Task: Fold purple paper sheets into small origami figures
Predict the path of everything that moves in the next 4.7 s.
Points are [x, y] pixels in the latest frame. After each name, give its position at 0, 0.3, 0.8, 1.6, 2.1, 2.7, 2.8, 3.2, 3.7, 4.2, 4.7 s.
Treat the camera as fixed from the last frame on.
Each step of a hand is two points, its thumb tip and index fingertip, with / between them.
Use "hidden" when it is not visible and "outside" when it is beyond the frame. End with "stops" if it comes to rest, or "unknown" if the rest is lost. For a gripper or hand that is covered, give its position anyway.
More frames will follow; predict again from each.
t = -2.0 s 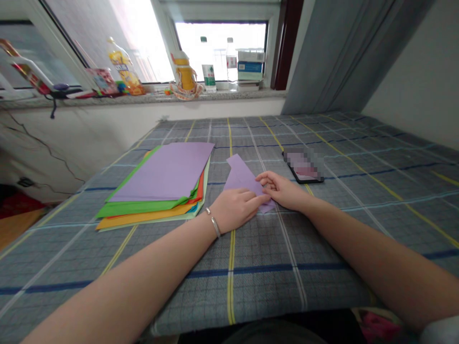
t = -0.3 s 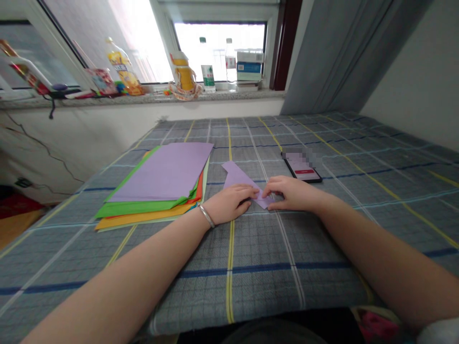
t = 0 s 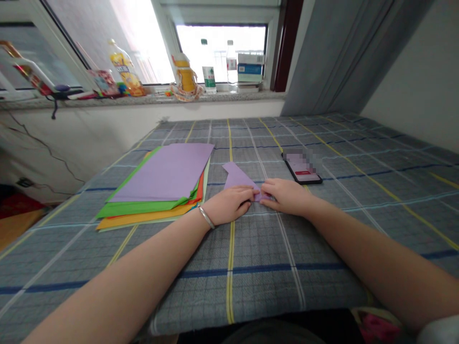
folded purple origami paper: [240, 180] [241, 180] [241, 179] [240, 178] [241, 178] [242, 179] [243, 179] [244, 178] [238, 173] [223, 166] [211, 175]
left hand: [250, 204]/[257, 203] [250, 203]/[258, 201] [254, 210]/[263, 204] [256, 209]/[264, 204] [254, 206]/[262, 204] [250, 205]/[258, 204] [249, 205]/[257, 203] [249, 202]/[253, 201] [259, 197]/[264, 185] [260, 192]/[262, 181] [261, 182]/[257, 186]
right hand: [261, 201]/[261, 197] [258, 199]/[262, 198] [264, 193]/[266, 195] [267, 200]/[264, 193] [271, 200]/[266, 190] [277, 201]/[267, 191] [278, 202]/[268, 191] [276, 202]/[267, 194] [262, 201]/[267, 195] [263, 194]/[263, 192] [267, 186]/[266, 187]

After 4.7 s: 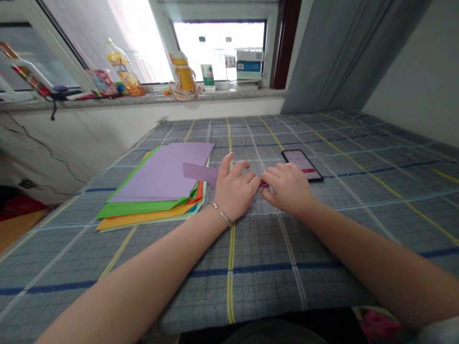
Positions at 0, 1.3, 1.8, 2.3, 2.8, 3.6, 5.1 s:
folded purple origami paper: [209, 175] [261, 173] [262, 169] [261, 178] [264, 160] [254, 185] [257, 194]
left hand: [260, 181]/[256, 185] [239, 177]/[239, 177] [239, 180]/[238, 185] [240, 188]/[244, 179] [246, 180]/[246, 179] [231, 174]/[233, 175] [255, 200]/[256, 181]
right hand: [267, 184]/[266, 186] [271, 173]/[268, 177] [268, 175]/[268, 173] [270, 183]/[276, 166] [267, 173]/[272, 175] [267, 194]/[266, 193] [262, 189]/[259, 186]

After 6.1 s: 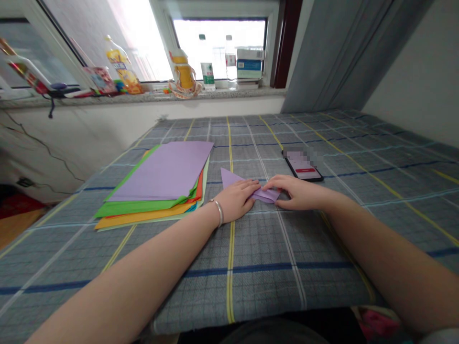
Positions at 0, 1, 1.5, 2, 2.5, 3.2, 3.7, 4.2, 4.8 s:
left hand: [254, 200]/[262, 188] [260, 193]/[256, 194] [263, 186]/[259, 190] [261, 185]/[260, 189] [261, 190]/[257, 189] [259, 189]/[260, 184] [264, 195]/[265, 193] [262, 195]/[266, 193] [260, 194]/[262, 194]
right hand: [278, 203]/[262, 193] [274, 197]/[266, 191] [274, 187]/[271, 186] [278, 202]/[271, 196] [265, 194]/[268, 194] [267, 191]/[268, 180] [270, 187]/[272, 184] [273, 188]/[271, 186] [275, 191]/[273, 190]

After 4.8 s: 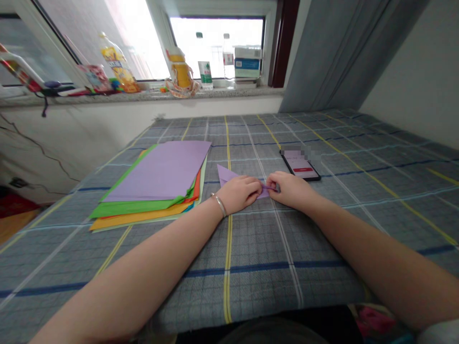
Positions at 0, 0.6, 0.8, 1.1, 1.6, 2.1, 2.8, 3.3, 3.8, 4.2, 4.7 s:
folded purple origami paper: [263, 192] [262, 195] [264, 195] [261, 194] [262, 193] [259, 192] [257, 193] [246, 174] [229, 162] [255, 168] [263, 168]
left hand: [257, 194]/[260, 194] [256, 198]/[265, 197] [254, 197]/[264, 199] [252, 197]/[266, 200] [248, 199]/[257, 205] [245, 198]/[252, 205] [252, 200]/[260, 184] [248, 190]/[257, 168] [246, 183]/[250, 174] [250, 179]/[253, 176] [254, 194]/[261, 181]
right hand: [272, 190]/[270, 189] [276, 197]/[271, 194] [277, 195]/[270, 194] [267, 194]/[265, 191] [273, 194]/[268, 190] [282, 191]/[269, 187] [259, 193]/[268, 197] [261, 188]/[265, 190] [262, 191]/[259, 186] [264, 193]/[256, 193] [261, 199]/[259, 202]

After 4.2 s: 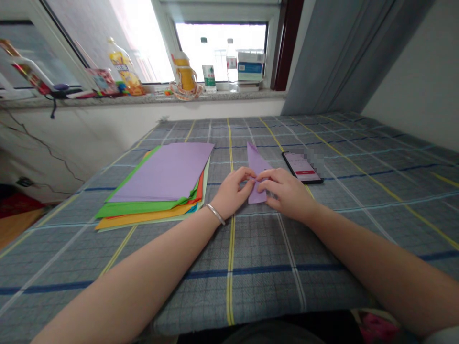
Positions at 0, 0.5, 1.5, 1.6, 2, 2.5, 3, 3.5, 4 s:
folded purple origami paper: [258, 170] [266, 170] [268, 176] [268, 175] [268, 174] [267, 174] [267, 173] [266, 179] [266, 184]
left hand: [253, 181]/[256, 179] [257, 196]/[264, 183] [250, 206]/[262, 192] [250, 207]/[262, 193] [253, 203]/[261, 189] [256, 208]/[262, 193] [257, 209]/[262, 208] [251, 212]/[259, 212] [250, 215]/[252, 217]
right hand: [267, 195]/[259, 195] [264, 201]/[262, 204] [262, 205]/[263, 205] [260, 204]/[261, 203] [259, 202]/[263, 203] [261, 202]/[265, 199] [264, 200]/[263, 197] [259, 205]/[261, 196] [267, 202]/[263, 192]

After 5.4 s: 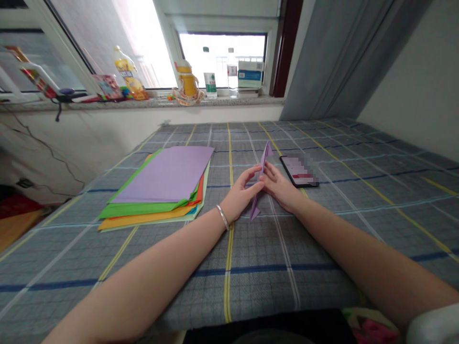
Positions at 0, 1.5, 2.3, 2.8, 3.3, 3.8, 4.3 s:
left hand: [262, 181]/[262, 169] [262, 181]/[257, 162] [253, 178]/[258, 160] [246, 178]/[254, 162] [251, 180]/[252, 164] [252, 186]/[251, 168] [259, 194]/[255, 166]
right hand: [259, 174]/[261, 158] [259, 182]/[258, 173] [262, 176]/[261, 178] [267, 177]/[262, 172] [263, 177]/[260, 175] [275, 165]/[271, 177] [263, 179]/[258, 175]

